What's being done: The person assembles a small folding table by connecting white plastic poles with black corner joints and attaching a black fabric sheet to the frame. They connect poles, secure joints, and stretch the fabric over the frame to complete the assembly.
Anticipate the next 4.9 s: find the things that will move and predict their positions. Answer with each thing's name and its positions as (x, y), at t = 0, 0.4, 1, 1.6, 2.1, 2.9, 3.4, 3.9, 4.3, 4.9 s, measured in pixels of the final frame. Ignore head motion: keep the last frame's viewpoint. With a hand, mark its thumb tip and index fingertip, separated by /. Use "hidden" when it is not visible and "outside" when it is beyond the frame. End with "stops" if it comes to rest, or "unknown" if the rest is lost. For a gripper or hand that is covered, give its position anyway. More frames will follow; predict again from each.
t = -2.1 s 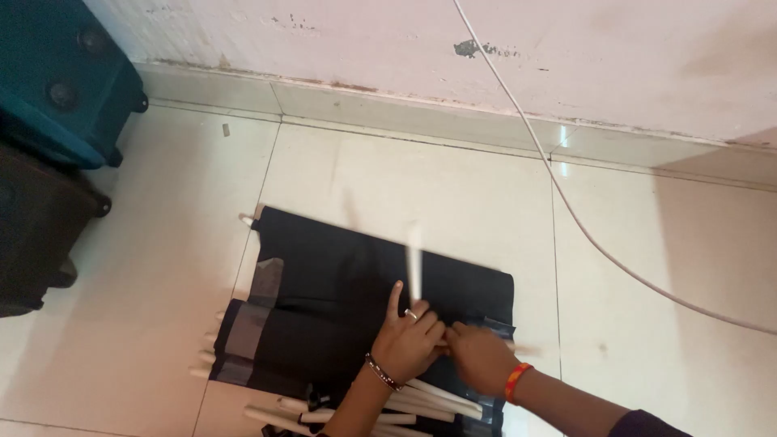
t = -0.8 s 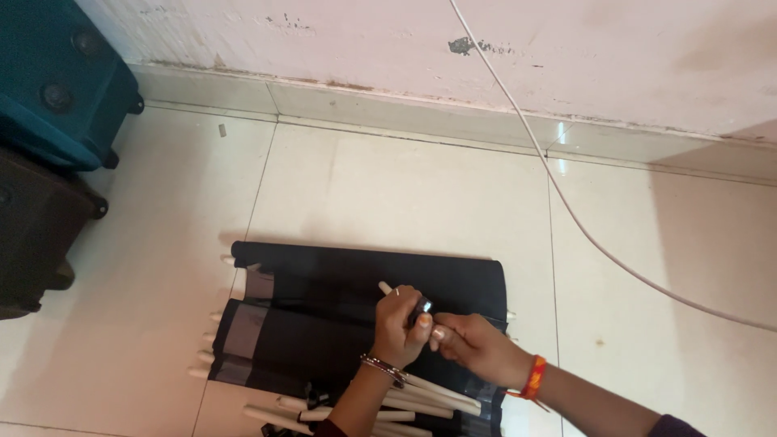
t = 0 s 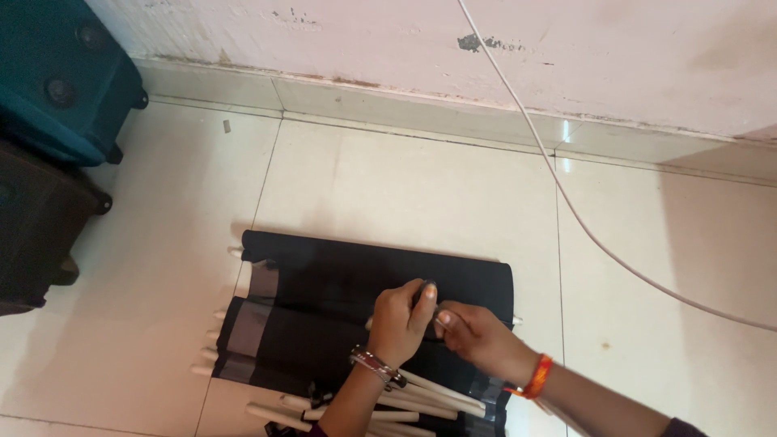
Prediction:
short white plastic pole: (391, 312) (386, 315) (352, 327) (372, 296) (391, 307) (404, 329) (386, 321) (414, 384) (368, 338) (424, 299)
black corner joint with red label: (426, 293) (429, 284) (407, 287) (436, 288) (463, 300) (466, 310) (498, 287) (494, 295) (492, 300) (489, 307)
long white plastic pole: (504, 376) (522, 338) (549, 351) (407, 368) stops
left hand: (434, 284)/(424, 306) (441, 275)/(427, 297) (423, 279)/(401, 305) (424, 304)/(425, 290) (447, 310)/(437, 303) (452, 316)/(436, 337) (424, 302)/(408, 334) (433, 429)/(440, 406) (393, 359)/(394, 352) (458, 307)/(456, 290)
right hand: (437, 310)/(439, 335) (444, 309)/(447, 296) (460, 329)/(464, 320) (425, 342)/(422, 341) (469, 274)/(456, 292) (480, 348)/(472, 316) (504, 307)/(490, 303) (487, 343)/(485, 337) (478, 338)/(476, 327) (491, 301)/(480, 305)

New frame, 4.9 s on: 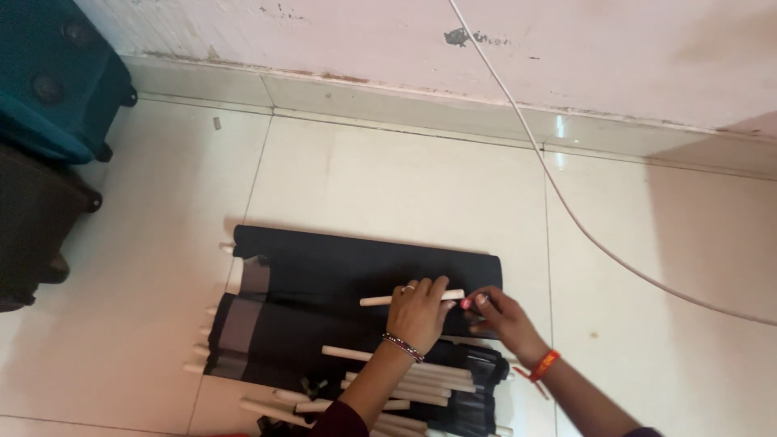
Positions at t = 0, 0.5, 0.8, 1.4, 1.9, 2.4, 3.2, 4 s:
short white plastic pole: (412, 297) (413, 312) (410, 308) (433, 295) (426, 304) (413, 324) (397, 280) (390, 283)
black corner joint with red label: (477, 303) (478, 318) (480, 312) (499, 266) (507, 289) (499, 304) (457, 282) (445, 274)
long white plastic pole: (396, 362) (396, 362) (396, 362) (396, 362) (396, 362) (396, 362) (396, 362) (416, 360)
left hand: (446, 304)/(443, 288) (441, 320)/(437, 304) (441, 312)/(438, 306) (460, 289)/(468, 275) (459, 300)/(468, 283) (461, 325)/(470, 299) (419, 288)/(433, 274) (413, 284)/(420, 269)
right hand: (479, 298)/(469, 302) (485, 311)/(469, 316) (490, 302)/(474, 305) (503, 235)/(493, 267) (501, 299)/(496, 287) (491, 298)/(489, 313) (464, 343)/(467, 334) (480, 374)/(476, 374)

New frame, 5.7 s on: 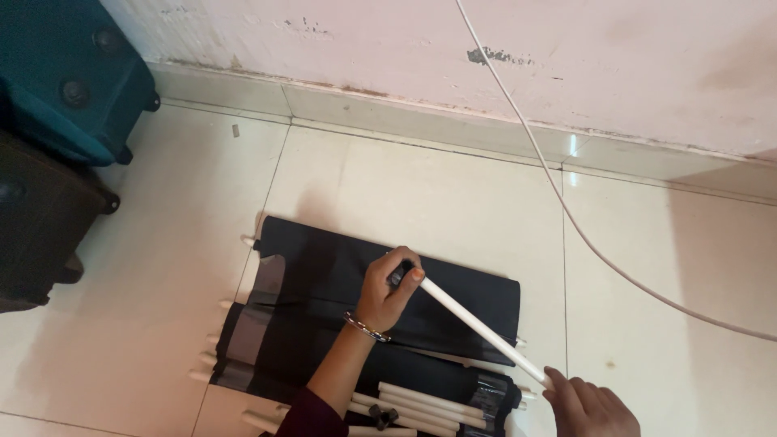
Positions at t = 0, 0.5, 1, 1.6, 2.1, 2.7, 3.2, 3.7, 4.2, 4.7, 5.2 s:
short white plastic pole: hidden hidden (409, 249) (565, 252) stops
black corner joint with red label: (402, 271) (403, 263) (440, 240) (513, 248) stops
long white plastic pole: (483, 331) (471, 348) (473, 339) (524, 313) (513, 321) stops
short white plastic pole: hidden hidden hidden hidden hidden hidden (469, 400) (510, 363) (494, 376) (483, 380) (483, 375)
black corner joint: hidden hidden hidden hidden hidden (425, 399) (442, 385) (460, 370) (440, 351) (441, 341) (441, 343)
left hand: (424, 268)/(418, 272) (429, 258)/(424, 267) (460, 256)/(454, 226) (430, 368)/(424, 364) (395, 404)/(395, 378) (402, 380)/(404, 380) (443, 385)/(446, 371) (461, 426)/(458, 384) (462, 359)/(460, 358) (431, 323)/(442, 331) (433, 324)/(444, 337)
right hand: (551, 396)/(551, 370) (529, 396)/(515, 422) (533, 397)/(514, 424) (527, 360)/(516, 374) (506, 381)/(509, 380) (498, 390)/(510, 362) (473, 415)/(469, 391) (515, 381)/(510, 380) (499, 388)/(495, 379) (491, 396)/(485, 377) (492, 393)/(490, 366)

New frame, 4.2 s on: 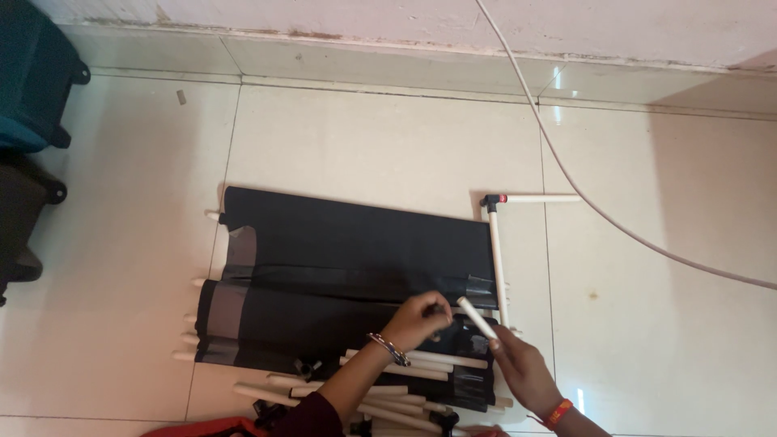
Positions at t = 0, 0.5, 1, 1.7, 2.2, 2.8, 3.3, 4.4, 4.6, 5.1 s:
short white plastic pole: (544, 198) (544, 198) (544, 198) (544, 198) (544, 198) (544, 198) (544, 198) (552, 186) (561, 190) (572, 183)
black corner joint with red label: (492, 202) (492, 202) (492, 202) (492, 202) (492, 202) (492, 202) (492, 202) (517, 164) (536, 160) (548, 148)
long white plastic pole: (499, 272) (499, 272) (499, 272) (499, 272) (499, 272) (499, 272) (499, 272) (520, 254) (529, 254) (536, 249)
short white plastic pole: (487, 328) (476, 334) (475, 329) (459, 348) (467, 337) (470, 327) (496, 329) hidden hidden hidden
black corner joint: (431, 311) (431, 301) (432, 303) (422, 312) (424, 308) (436, 287) (459, 310) (515, 348) (519, 351) (521, 352)
left hand: (454, 316)/(452, 316) (419, 285)/(432, 291) (422, 285)/(434, 297) (444, 315)/(437, 318) (449, 302)/(435, 310) (446, 286)/(445, 271) (477, 323)/(473, 301) (535, 373)/(507, 354) (540, 379)/(504, 359) (541, 384)/(503, 356)
right hand: (493, 339)/(488, 331) (485, 349)/(478, 330) (486, 345)/(483, 319) (476, 355)/(461, 368) (480, 356)/(479, 338) (474, 340)/(466, 326) (515, 314)/(503, 313) (528, 264)/(512, 286) (537, 264)/(516, 284) (527, 275)/(520, 292)

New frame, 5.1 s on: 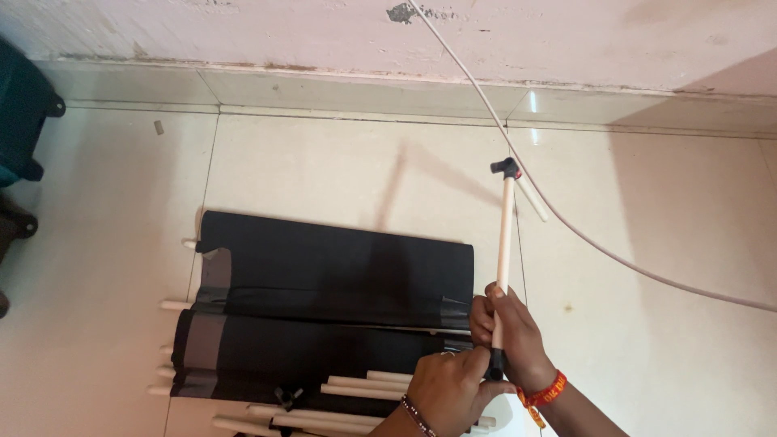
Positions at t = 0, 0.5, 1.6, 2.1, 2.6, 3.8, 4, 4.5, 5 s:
short white plastic pole: (533, 199) (559, 150) (500, 178) (486, 163) (491, 158) (489, 159) (494, 158) (513, 191) (502, 200)
black corner joint with red label: (507, 168) (530, 130) (534, 158) (519, 137) (531, 131) (526, 130) (539, 129) (562, 205) (548, 216)
long white plastic pole: (503, 263) (509, 245) (525, 259) (533, 230) (544, 226) (541, 218) (557, 216) (563, 269) (546, 285)
short white plastic pole: hidden hidden hidden hidden (508, 325) (512, 315) (522, 317) (512, 332) (500, 344)
black corner joint: (494, 364) (485, 359) (502, 365) (534, 328) (536, 330) (549, 312) (561, 313) (565, 341) (557, 351)
left hand: (513, 395)/(476, 370) (501, 378)/(478, 357) (519, 380)/(500, 370) (558, 353)/(535, 331) (505, 365)/(495, 314) (408, 373)/(415, 371) (366, 360)/(366, 362) (287, 433)/(307, 382) (283, 412)/(309, 385)
right hand: (495, 288)/(490, 305) (502, 284)/(491, 300) (535, 271)/(526, 305) (531, 246)/(511, 249) (520, 296)/(555, 247) (543, 279)/(569, 241) (568, 280)/(581, 249) (571, 312)/(577, 302) (427, 402)/(415, 376)

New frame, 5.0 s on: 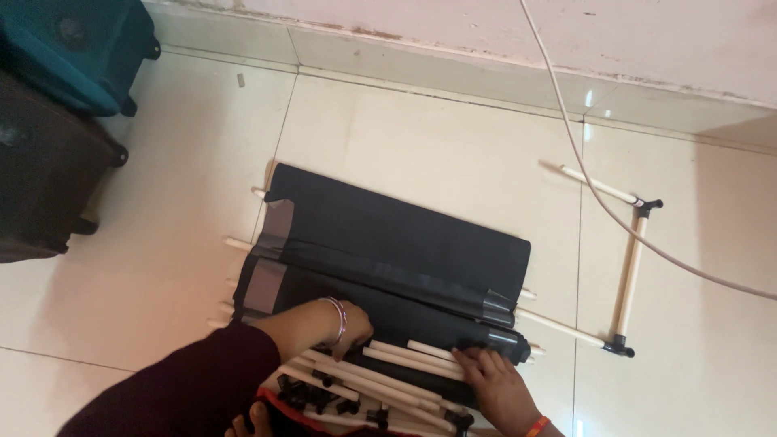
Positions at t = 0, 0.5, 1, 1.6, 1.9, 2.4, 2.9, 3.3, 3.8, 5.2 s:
short white plastic pole: (456, 357) (444, 313) (342, 280) (280, 283) (274, 279) (265, 284) (278, 279) (266, 293) (266, 268) (271, 276)
black corner joint: hidden (312, 284) (303, 233) (274, 232) (270, 226) (258, 225) (281, 219) (279, 241) (271, 232) (286, 248)
long white plastic pole: hidden hidden hidden hidden hidden hidden hidden hidden (384, 392) (388, 301)
left hand: (332, 362)/(355, 342) (327, 306)/(312, 289) (298, 219)/(309, 218) (276, 229)/(272, 214) (267, 223)/(272, 206) (258, 229)/(271, 205) (284, 228)/(295, 197) (300, 243)/(305, 226) (288, 241)/(294, 233) (298, 260)/(304, 252)
right hand: (468, 379)/(459, 352) (465, 324)/(453, 312) (372, 290)/(363, 279) (321, 297)/(320, 272) (314, 295)/(310, 270) (315, 298)/(312, 274) (316, 292)/(307, 272) (320, 313)/(319, 285) (410, 383)/(407, 355) (378, 285)/(386, 279)

